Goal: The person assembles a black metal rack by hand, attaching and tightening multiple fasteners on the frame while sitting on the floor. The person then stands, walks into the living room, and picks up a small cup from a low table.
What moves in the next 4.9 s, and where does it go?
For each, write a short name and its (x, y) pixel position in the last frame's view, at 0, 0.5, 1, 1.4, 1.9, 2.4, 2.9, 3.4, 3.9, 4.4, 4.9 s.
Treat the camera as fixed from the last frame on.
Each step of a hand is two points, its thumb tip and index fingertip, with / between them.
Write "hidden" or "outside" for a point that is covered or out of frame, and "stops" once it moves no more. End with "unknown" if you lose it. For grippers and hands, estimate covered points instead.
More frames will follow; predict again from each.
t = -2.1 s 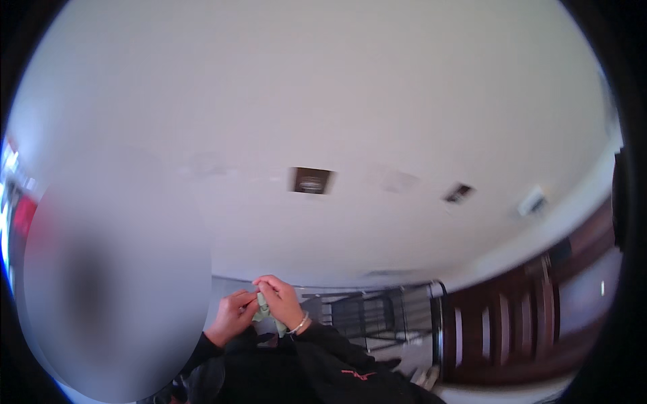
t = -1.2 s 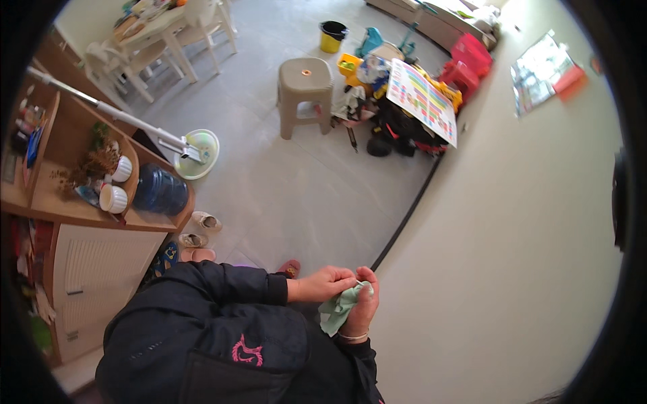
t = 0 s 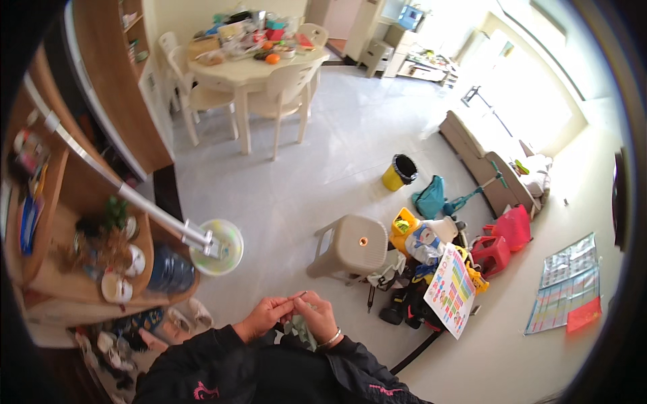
light green cloth: (300, 331) (307, 229) (313, 147) (337, 124) (371, 106) (385, 85) (404, 77) (412, 73) (423, 68) (429, 67) (435, 66)
left hand: (291, 303)/(300, 305) (299, 199)/(302, 203) (302, 127)/(302, 132) (334, 107)/(334, 111) (368, 97)/(368, 100) (384, 80)/(384, 81) (403, 75)/(402, 76) (410, 69)/(410, 70) (422, 65)/(422, 67) (429, 64)/(428, 66) (434, 64)/(434, 65)
right hand: (298, 302)/(293, 304) (300, 206)/(292, 215) (307, 132)/(303, 140) (339, 112)/(334, 117) (371, 94)/(367, 100) (388, 79)/(384, 82) (406, 73)/(403, 75) (412, 68)/(411, 69) (424, 66)/(423, 67) (430, 64)/(429, 66) (436, 64)/(435, 65)

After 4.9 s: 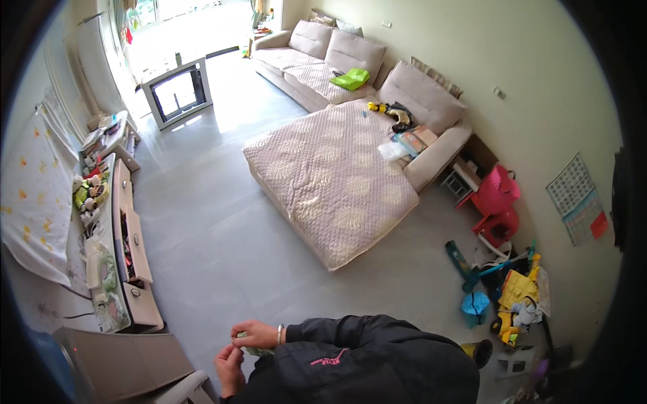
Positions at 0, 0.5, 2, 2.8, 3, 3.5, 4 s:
light green cloth: (255, 349) (207, 279) (131, 230) (150, 239) (149, 241) (142, 233) (133, 236)
beige cabinet drawer: (135, 245) (135, 245) (135, 245) (144, 244) (144, 244) (132, 243) (120, 242)
left hand: (238, 348)/(241, 346) (191, 276)/(196, 275) (118, 239)/(121, 238) (145, 250)/(144, 249) (144, 251)/(143, 250) (134, 243)/(135, 244) (122, 236)/(122, 241)
right hand: (235, 342)/(234, 340) (194, 270)/(195, 270) (122, 236)/(125, 238) (141, 244)/(146, 245) (141, 245)/(144, 247) (133, 242)/(135, 245) (121, 245)/(126, 243)

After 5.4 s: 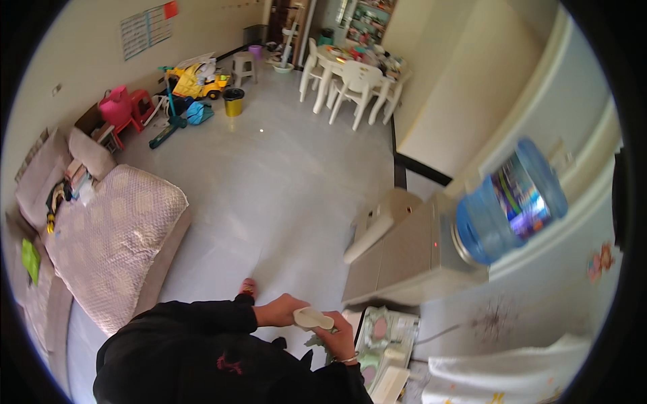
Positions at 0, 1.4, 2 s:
light green cloth: (318, 343) hidden (284, 95)
cream handheld device: (313, 320) (273, 159) (280, 120)
left hand: (304, 320)/(308, 314) (271, 127)/(276, 134) (274, 86)/(273, 87)
right hand: (313, 327)/(317, 315) (286, 129)/(276, 122) (278, 90)/(276, 92)

